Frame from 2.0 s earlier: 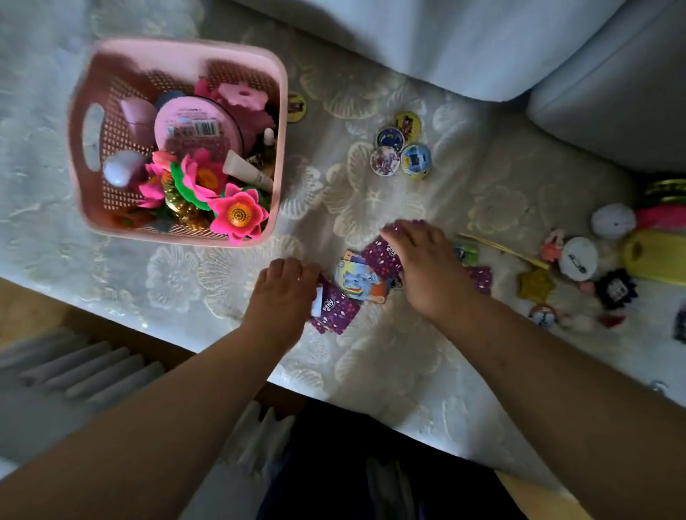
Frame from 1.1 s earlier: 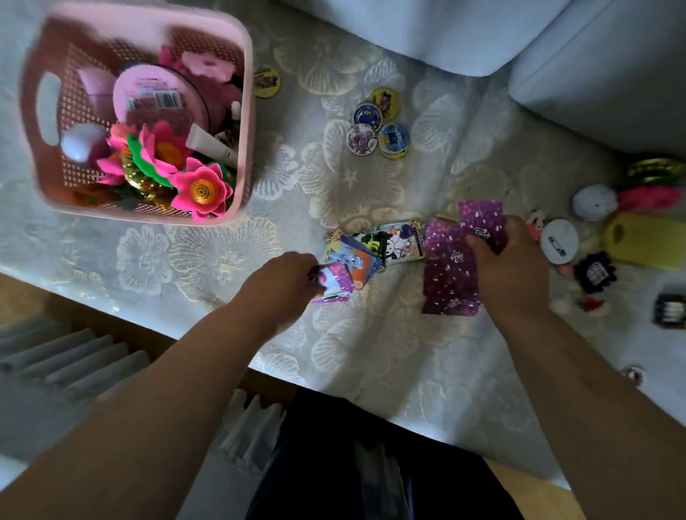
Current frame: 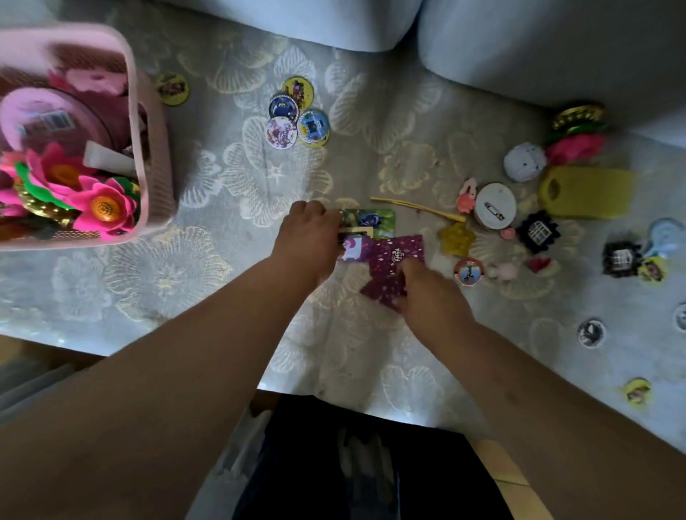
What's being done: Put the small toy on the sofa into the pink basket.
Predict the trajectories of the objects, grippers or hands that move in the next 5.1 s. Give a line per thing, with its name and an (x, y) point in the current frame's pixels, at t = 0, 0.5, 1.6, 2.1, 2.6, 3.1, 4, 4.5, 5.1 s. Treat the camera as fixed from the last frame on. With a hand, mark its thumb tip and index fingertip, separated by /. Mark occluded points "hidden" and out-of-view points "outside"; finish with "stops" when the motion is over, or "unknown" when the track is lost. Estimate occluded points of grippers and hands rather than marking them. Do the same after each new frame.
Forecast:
stack of purple picture cards: (352, 244) (278, 240) (268, 202) (228, 234) (231, 236) (220, 239) (219, 270) (344, 312) (378, 342)
bunch of purple speckled cards: (394, 266) (402, 231) hidden hidden hidden hidden hidden hidden hidden
bunch of round picture tokens: (297, 114) (297, 114) (297, 114) (295, 115) (281, 115) (304, 98) (258, 189) (365, 299) hidden
left hand: (340, 242)/(330, 223) (276, 243)/(269, 245) (269, 179)/(242, 169) (222, 200)/(211, 197) (232, 204)/(217, 194) (226, 208)/(210, 199) (219, 247)/(215, 231) (363, 266)/(352, 274) (377, 295)/(372, 301)
right hand: (398, 293)/(401, 269) (408, 238)/(417, 216) (285, 208)/(279, 197) (305, 127)/(322, 105) (273, 136)/(280, 91) (288, 105)/(311, 77) (238, 199)/(252, 187) (356, 324)/(331, 314) (410, 276)/(404, 256)

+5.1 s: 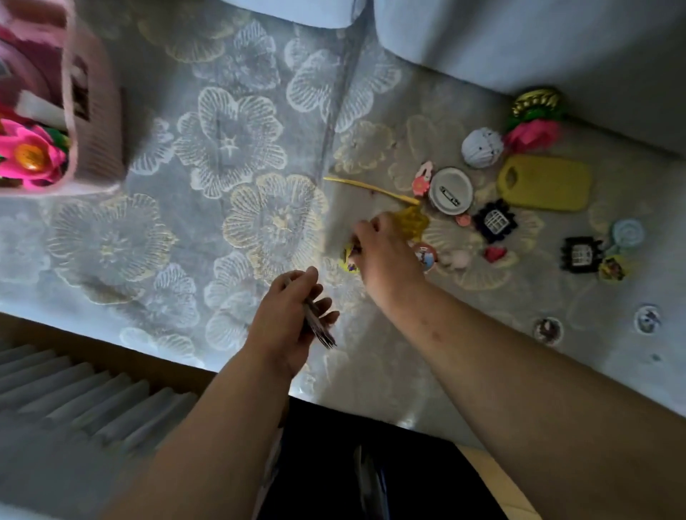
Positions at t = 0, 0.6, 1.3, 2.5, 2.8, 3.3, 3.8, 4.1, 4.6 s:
stack of purple picture cards: (315, 319) (351, 317) (462, 354) (547, 330) (547, 319) (595, 322) (638, 311) (645, 309) (650, 305)
yellow round token: (350, 257) (419, 293) hidden hidden hidden hidden hidden hidden hidden
red-rimmed round token: (424, 256) (421, 285) hidden hidden hidden hidden hidden hidden hidden
black and white round token: (548, 330) (548, 330) (546, 334) (620, 272) (627, 280) (663, 306) hidden hidden hidden
yellow round token: (612, 269) (612, 269) (612, 269) (620, 266) (630, 272) (661, 304) hidden hidden hidden
light blue toy lollipop: (626, 235) (626, 235) (626, 235) (626, 235) (626, 235) (622, 273) (592, 249) stops
left hand: (317, 271)/(312, 277) (372, 270)/(365, 274) (487, 320)/(478, 316) (575, 296)/(562, 287) (567, 283)/(562, 275) (621, 284)/(613, 278) (665, 273)/(653, 270) (671, 269)/(660, 268) (677, 275)/(666, 264)
right hand: (361, 259)/(356, 238) (422, 289)/(435, 293) (540, 335)/(558, 332) (606, 269)/(623, 264) (617, 271)/(635, 267) (659, 285)/(659, 283) outside outside outside

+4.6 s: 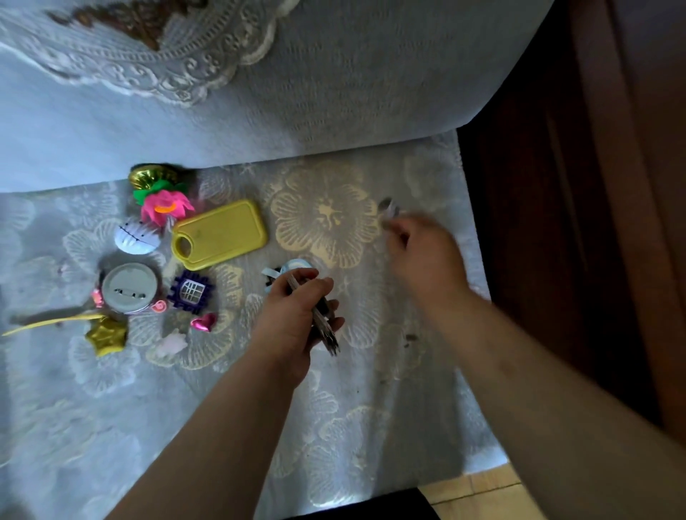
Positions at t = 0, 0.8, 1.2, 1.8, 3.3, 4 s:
stack of purple picture cards: (319, 319) (205, 409) outside outside (43, 412) outside
pink-rimmed round token: (387, 210) (232, 359) (7, 442) hidden hidden hidden
brown toy window block: (274, 277) (274, 277) (274, 277) (274, 277) (230, 305) (193, 284)
light blue toy lollipop: (296, 269) (296, 269) (296, 269) (296, 269) (253, 306) (198, 297)
left hand: (329, 280)/(321, 272) (222, 335)/(270, 321) outside/(15, 431) outside (49, 358)/(64, 345) outside
right hand: (388, 228)/(386, 226) (212, 385)/(215, 297) (43, 455)/(39, 366) outside (244, 307)/(250, 299) (175, 294)/(223, 277)

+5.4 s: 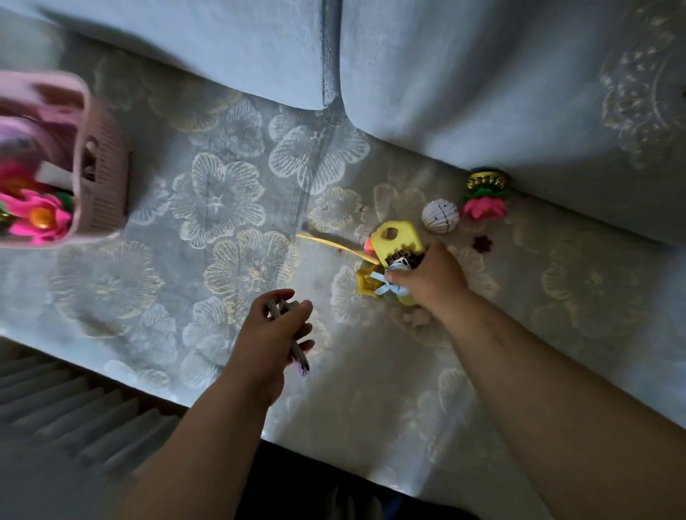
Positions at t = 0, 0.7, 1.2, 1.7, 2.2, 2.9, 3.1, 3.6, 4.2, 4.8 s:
pink plastic basket: (48, 161) (48, 161) (48, 161) (71, 172) (215, 204) (221, 207) stops
stack of purple picture cards: (292, 338) (109, 326) (32, 344) (48, 335) (168, 348) (318, 355) (359, 346) (356, 334) (339, 338) (331, 348)
yellow toy cutting board: (401, 257) (293, 271) (17, 131) (262, 168) stops
white toy bun: (441, 215) (441, 215) (441, 215) (441, 215) (441, 215) (441, 215) (441, 215) (441, 215) (410, 227) (409, 232)
purple toy window block: (405, 266) (290, 278) outside (286, 227) stops
brown toy window block: (403, 263) (291, 272) (11, 146) (205, 144) stops
light blue toy lollipop: (394, 281) (280, 291) outside (184, 141) stops
yellow star toy: (370, 280) hidden hidden (65, 181) (65, 181) hidden hidden hidden hidden hidden
shiny pink heart on a stick: (449, 314) (449, 314) (449, 314) (449, 314) (449, 314) (459, 300) (492, 259) (470, 259) hidden hidden
small dark purple flower: (482, 244) (482, 244) (482, 244) (482, 244) (482, 244) (482, 244) (482, 244) (474, 258) (428, 237) hidden
left hand: (308, 301)/(297, 288) (119, 287)/(116, 277) (37, 302)/(38, 292) (56, 292)/(57, 284) (195, 309)/(202, 297) (353, 337)/(336, 321) (393, 325)/(378, 312) (385, 310)/(373, 299) (370, 316)/(357, 303) (368, 338)/(363, 312)
right hand: (382, 275)/(417, 253) (233, 279)/(271, 276) outside/(46, 134) (103, 183)/(122, 187) (285, 226)/(290, 238) (447, 300)/(454, 298) (484, 254)/(497, 244) (468, 263)/(471, 258) (410, 245)/(433, 227) (393, 250)/(414, 215)

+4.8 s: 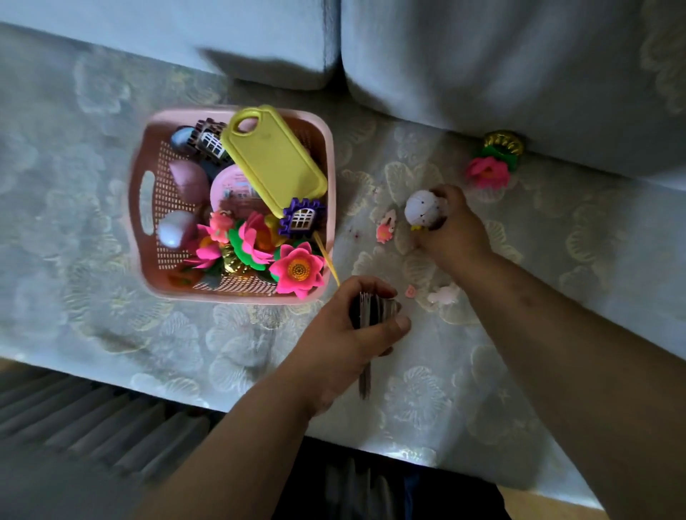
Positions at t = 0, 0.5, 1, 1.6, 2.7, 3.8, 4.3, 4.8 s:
pink plastic basket: (233, 205) (233, 205) (233, 205) (233, 205) (233, 205) (233, 205) (233, 205) (257, 203)
stack of purple picture cards: (369, 338) (196, 298) (203, 331) (310, 353) (368, 330) (320, 374) (228, 391) (108, 411)
white toy bun: (423, 208) (237, 132) stops
pink lotus ornament with gold base: (494, 160) (494, 160) (494, 160) (494, 160) (494, 160) (461, 184) (189, 244) (189, 244)
pink hair clip: (386, 226) (386, 226) (386, 226) (386, 226) (418, 224) (229, 195) hidden hidden
small yellow flower: (416, 226) (352, 226) (266, 226) (266, 226) (266, 226) hidden hidden hidden
left hand: (407, 324)/(397, 297) (214, 249)/(200, 242) (214, 281)/(197, 275) (346, 329)/(329, 305) (394, 307)/(380, 294) (354, 348)/(337, 334) (258, 357)/(243, 344) (138, 365)/(123, 351)
right hand: (410, 229)/(428, 190) (269, 223)/(300, 145) (253, 210)/(226, 188) (420, 299)/(436, 293) (408, 227)/(418, 224) (429, 221)/(435, 194) (255, 272)/(242, 258) (305, 268)/(302, 256)

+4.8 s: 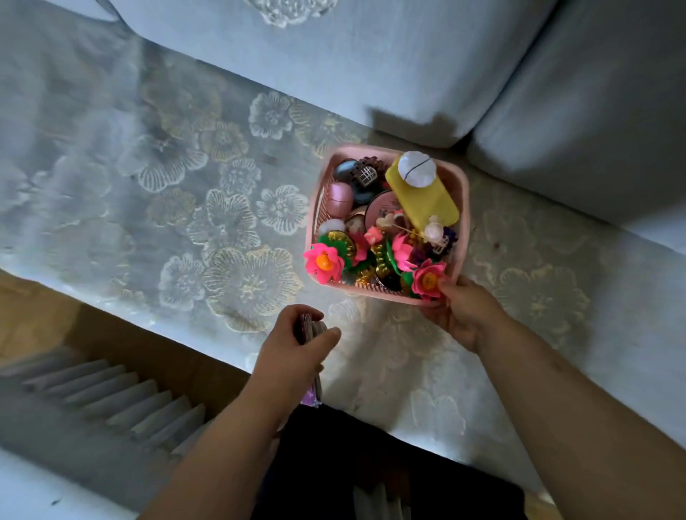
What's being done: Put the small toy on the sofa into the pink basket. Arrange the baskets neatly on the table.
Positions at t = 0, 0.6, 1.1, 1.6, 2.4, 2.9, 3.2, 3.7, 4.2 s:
pink plastic basket: (388, 225) (410, 258) (519, 334) (574, 398) outside outside outside outside outside
stack of purple picture cards: (311, 359) (333, 406) outside outside outside hidden hidden outside outside
pink lotus ornament with gold base: (329, 257) (329, 257) (329, 257) (329, 257) outside outside outside stops
left hand: (339, 326)/(323, 315) (362, 359)/(340, 348) (501, 472)/(499, 482) outside outside unknown
right hand: (438, 279)/(432, 270) (467, 330)/(460, 313) (633, 419)/(612, 396) outside outside outside outside outside outside

